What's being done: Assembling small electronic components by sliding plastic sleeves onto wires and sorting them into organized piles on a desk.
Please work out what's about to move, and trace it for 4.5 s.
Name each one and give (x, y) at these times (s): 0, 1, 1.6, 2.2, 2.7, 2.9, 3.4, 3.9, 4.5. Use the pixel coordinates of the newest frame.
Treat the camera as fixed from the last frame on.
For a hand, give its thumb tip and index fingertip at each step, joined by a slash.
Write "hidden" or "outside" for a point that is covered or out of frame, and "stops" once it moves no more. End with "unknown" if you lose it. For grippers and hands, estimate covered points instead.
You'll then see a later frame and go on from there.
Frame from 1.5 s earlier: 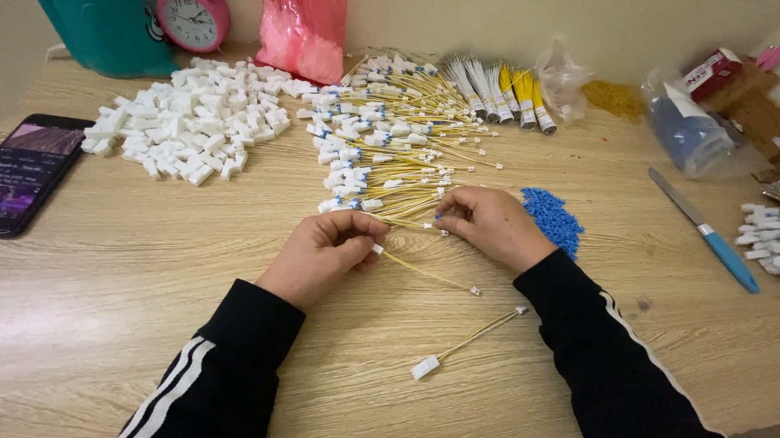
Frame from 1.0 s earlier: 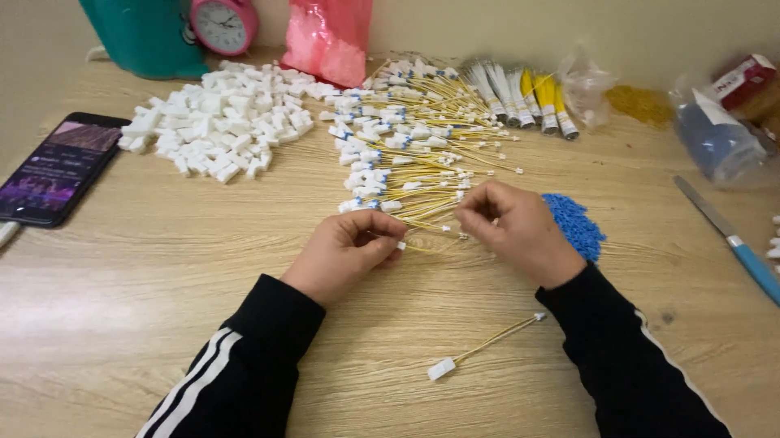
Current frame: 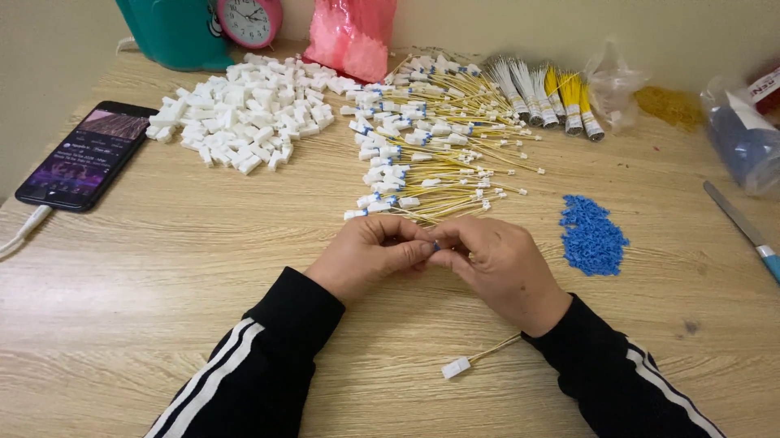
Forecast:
yellow wire with white connectors: (434, 245) (431, 242) (434, 236) (433, 241) (430, 239) (434, 246) (435, 244) (427, 223) (431, 218)
yellow wire with white connectors: (490, 352) (490, 352) (490, 352) (490, 352) (490, 352) (490, 352) (490, 352) (454, 350) (453, 250)
small blue plastic clip: (436, 245) (440, 238) (439, 235) (438, 240) (434, 239) (439, 246) (437, 244) (398, 211) hidden
left hand: (427, 252)/(428, 244) (418, 232)/(424, 231) (416, 224)/(420, 218) (416, 227)/(418, 223) (413, 225)/(415, 219) (417, 232)/(419, 224) (421, 237)/(420, 228) (394, 215)/(397, 200) (432, 245)/(436, 235)
right hand: (428, 255)/(430, 236) (440, 247)/(439, 229) (438, 245)/(440, 228) (440, 249)/(440, 234) (440, 245)/(435, 236) (442, 248)/(438, 238) (440, 245)/(436, 235) (448, 364)/(464, 348) (449, 258)/(439, 247)

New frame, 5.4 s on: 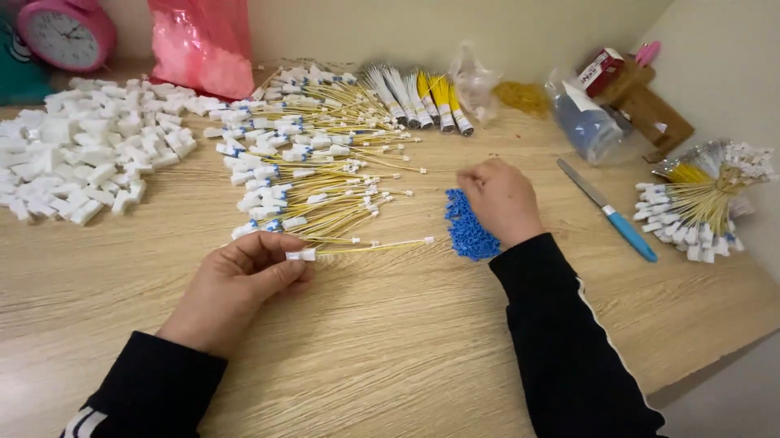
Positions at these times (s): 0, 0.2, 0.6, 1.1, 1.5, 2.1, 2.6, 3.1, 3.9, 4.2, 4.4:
yellow wire with white connectors: (360, 248) (361, 249) (363, 250) (364, 255) (330, 267) (313, 273) (310, 276) (312, 273) (313, 268) (316, 276) (314, 279)
small blue plastic clip: hidden hidden (449, 190) (410, 206) (346, 243) (308, 257) (306, 261) (311, 257) (312, 270) (312, 275) (313, 277)
left hand: (303, 269)/(303, 245) (305, 268)/(304, 244) (305, 267)/(307, 244) (305, 269)/(308, 247) (304, 271)/(311, 249) (308, 261)/(312, 258) (303, 257)/(311, 263) (304, 257)/(313, 259) (309, 266)/(313, 260) (314, 275)/(316, 266) (314, 280)/(315, 269)
right hand: (461, 180)/(463, 177) (453, 193)/(451, 196) (459, 189)/(450, 191) (414, 221)/(413, 207) (345, 258)/(344, 241) (312, 263)/(306, 254) (308, 268)/(298, 255) (313, 264)/(305, 252) (317, 270)/(304, 266) (318, 270)/(299, 268) (316, 278)/(296, 267)

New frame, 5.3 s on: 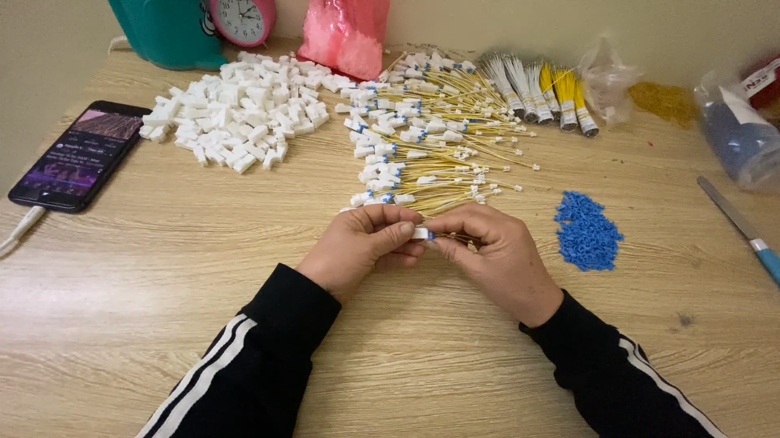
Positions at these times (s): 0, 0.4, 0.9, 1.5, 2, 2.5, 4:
yellow wire with white connectors: (428, 235) (425, 235) (427, 234) (425, 239) (426, 247) (417, 233) (414, 253)
small blue plastic clip: (430, 235) (429, 236) (431, 234) (427, 241) (431, 247) hidden (373, 261)
pile of blue plastic clips: (587, 231) (587, 231) (587, 231) (587, 231) (587, 231) (587, 231) (728, 214)
left hand: (409, 225)/(415, 220) (411, 225)/(415, 223) (412, 225)/(415, 222) (413, 230)/(412, 229) (416, 244)/(414, 236) (408, 234)/(404, 226) unknown
right hand: (433, 244)/(424, 226) (431, 245)/(425, 225) (432, 245)/(427, 222) (432, 248)/(424, 233) (435, 249)/(427, 236) (434, 234)/(426, 226) (636, 176)/(625, 175)

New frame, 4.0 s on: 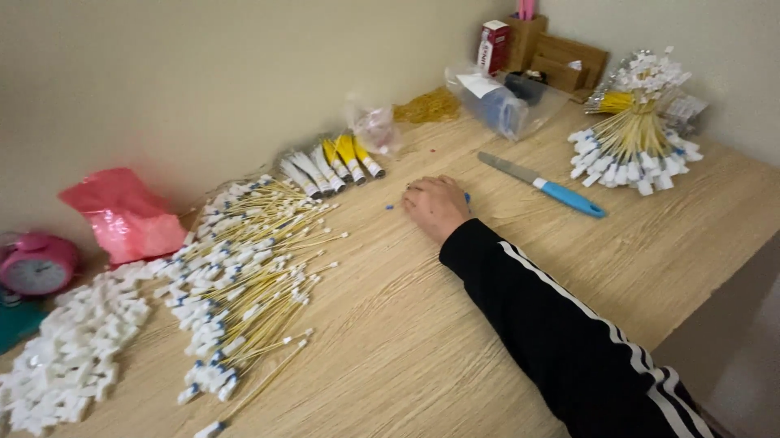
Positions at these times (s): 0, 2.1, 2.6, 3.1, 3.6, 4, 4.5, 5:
pile of blue plastic clips: (461, 198) (448, 161) (435, 163) stops
large pile of yellow connector wires: (241, 298) (241, 298) (241, 298) (229, 292) (232, 345) (248, 348) (252, 334) (280, 364)
right hand: (400, 201)/(401, 200) (404, 179)/(443, 147) (323, 199)/(325, 173) (223, 242)/(226, 229) (259, 310)/(278, 301) (306, 296)/(294, 281) (272, 404)/(277, 360) (230, 316)/(260, 313)

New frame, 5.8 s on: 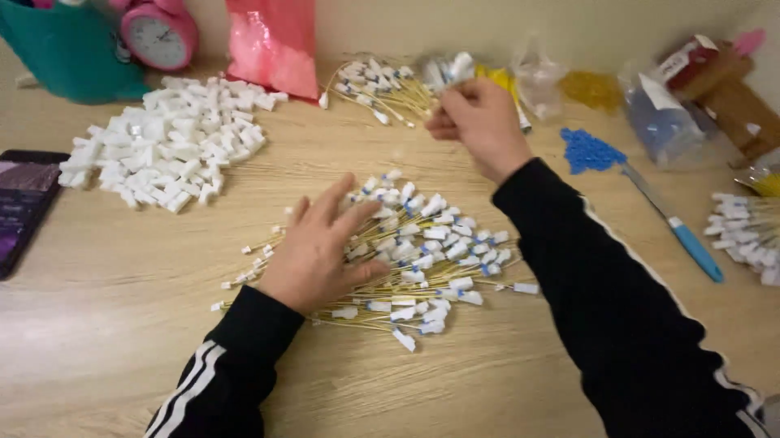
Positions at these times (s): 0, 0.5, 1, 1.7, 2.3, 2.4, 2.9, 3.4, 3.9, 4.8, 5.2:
large pile of yellow connector wires: (390, 255) (386, 268) (400, 273) (402, 288) (421, 308) (416, 300) (373, 248) (388, 299) (216, 242) stops
small bunch of yellow connector wires: (384, 90) (384, 90) (384, 90) (384, 90) (384, 90) (384, 90) (374, 91) (406, 137) (422, 220) (376, 225) (341, 260)
yellow wire with white connectors: (506, 285) (506, 285) (510, 299) (599, 308) (469, 263) hidden hidden hidden hidden hidden hidden
left hand: (388, 275)/(379, 204) (389, 249)/(354, 193) (421, 266)/(380, 205) (400, 356)/(395, 240) (436, 328)/(424, 283) (411, 307)/(400, 238) (394, 292)/(369, 234) (385, 277)/(355, 221) (433, 215)/(394, 217) (368, 227)/(366, 214) (377, 217)/(385, 235)
right hand: (446, 94)/(446, 95) (460, 217)/(456, 206) (503, 312)/(510, 254) (626, 328)/(623, 307) (465, 279)/(464, 252) (445, 235)/(443, 209) (367, 124)/(408, 84) (426, 159)/(429, 159) (433, 207)/(419, 220) (355, 109)/(364, 83) (292, 41)/(300, 49)

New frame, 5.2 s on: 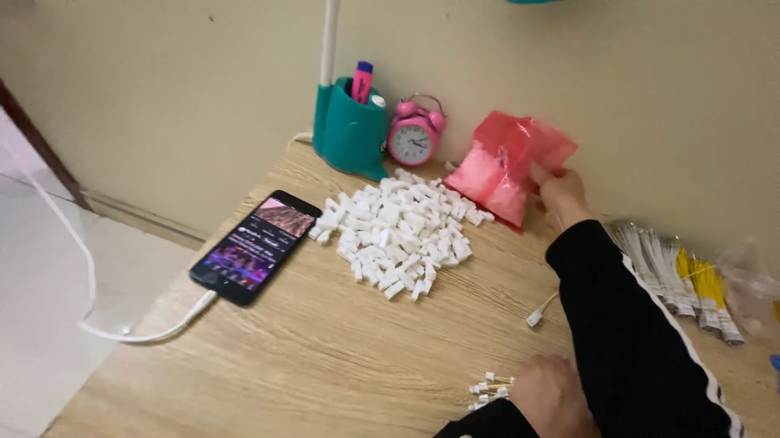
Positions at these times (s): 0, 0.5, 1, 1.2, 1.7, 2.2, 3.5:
small bunch of yellow connector wires: (512, 389) (573, 374) (524, 385) (521, 387) (597, 379) (647, 427) hidden
pink plastic bag: (508, 165) (597, 126) (546, 160) (537, 170) (539, 187) stops
yellow wire with white connectors: (547, 303) (547, 303) (547, 303) (547, 303) (547, 303) (562, 302) outside
left hand: (562, 359)/(560, 380) (600, 390)/(597, 378) (585, 383)/(574, 377) (589, 390)/(592, 379) (589, 393)/(615, 370) (612, 427)/(652, 412) outside
right hand: (536, 164)/(533, 170) (642, 124)/(643, 113) (584, 157)/(580, 148) (553, 169)/(545, 167) (580, 233)/(582, 215) (601, 313)/(600, 313) outside

